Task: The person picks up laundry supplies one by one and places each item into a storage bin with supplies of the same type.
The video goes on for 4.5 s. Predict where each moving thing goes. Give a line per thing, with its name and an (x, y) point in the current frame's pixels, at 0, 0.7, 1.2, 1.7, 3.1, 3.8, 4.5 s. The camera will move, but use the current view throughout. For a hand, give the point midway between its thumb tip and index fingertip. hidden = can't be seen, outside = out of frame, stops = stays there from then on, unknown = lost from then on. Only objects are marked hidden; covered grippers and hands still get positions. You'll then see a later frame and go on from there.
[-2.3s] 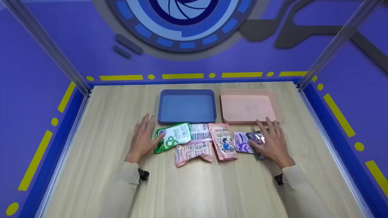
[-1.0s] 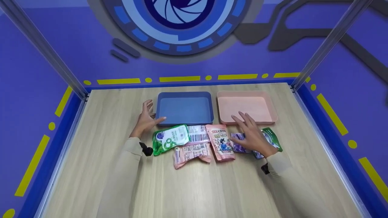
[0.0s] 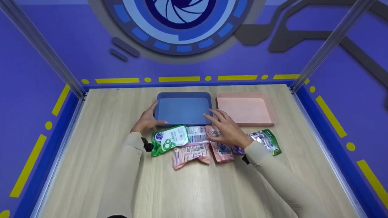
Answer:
right hand: (207, 129) (185, 138) (181, 142) (176, 144) stops

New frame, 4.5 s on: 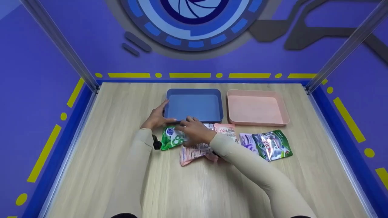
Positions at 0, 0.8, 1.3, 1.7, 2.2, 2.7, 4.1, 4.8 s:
green and white detergent pouch: (178, 137) (183, 136) (185, 136) (188, 137) (194, 136) (198, 134) (208, 128) (211, 125)
right hand: (182, 139) (186, 140) (187, 141) (191, 141) (196, 140) (201, 138) (213, 133) (217, 130)

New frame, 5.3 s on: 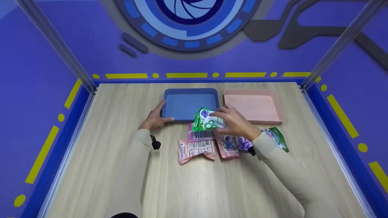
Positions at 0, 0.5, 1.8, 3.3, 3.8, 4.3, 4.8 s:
green and white detergent pouch: (209, 121) (209, 120) (207, 116) (201, 107) (200, 105) (199, 103) (197, 102)
right hand: (214, 126) (214, 125) (213, 121) (206, 112) (205, 110) (203, 107) (201, 106)

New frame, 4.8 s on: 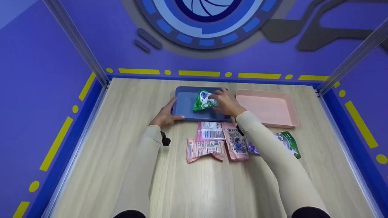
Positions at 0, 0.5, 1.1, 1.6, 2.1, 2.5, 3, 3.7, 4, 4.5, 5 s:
right hand: (212, 105) (209, 105) (209, 106) (208, 106) (208, 107) (210, 107) (211, 108) (212, 113) (211, 116) (209, 124) (208, 133)

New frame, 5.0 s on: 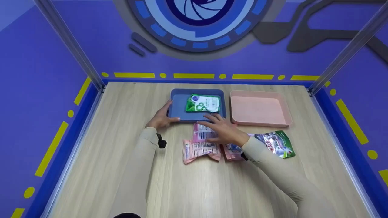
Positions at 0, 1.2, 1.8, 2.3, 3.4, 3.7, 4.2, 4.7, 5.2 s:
right hand: (204, 134) (203, 147) (202, 152) (201, 158) stops

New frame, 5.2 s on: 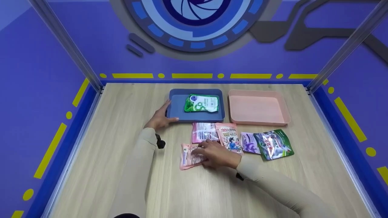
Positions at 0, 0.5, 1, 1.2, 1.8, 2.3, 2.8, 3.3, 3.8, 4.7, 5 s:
crumpled pink pouch with white label: (198, 154) (198, 154) (198, 153) (198, 153) (200, 150) (200, 148) (201, 147) stops
right hand: (199, 160) (199, 160) (200, 159) (200, 158) (201, 156) (203, 154) (203, 152) stops

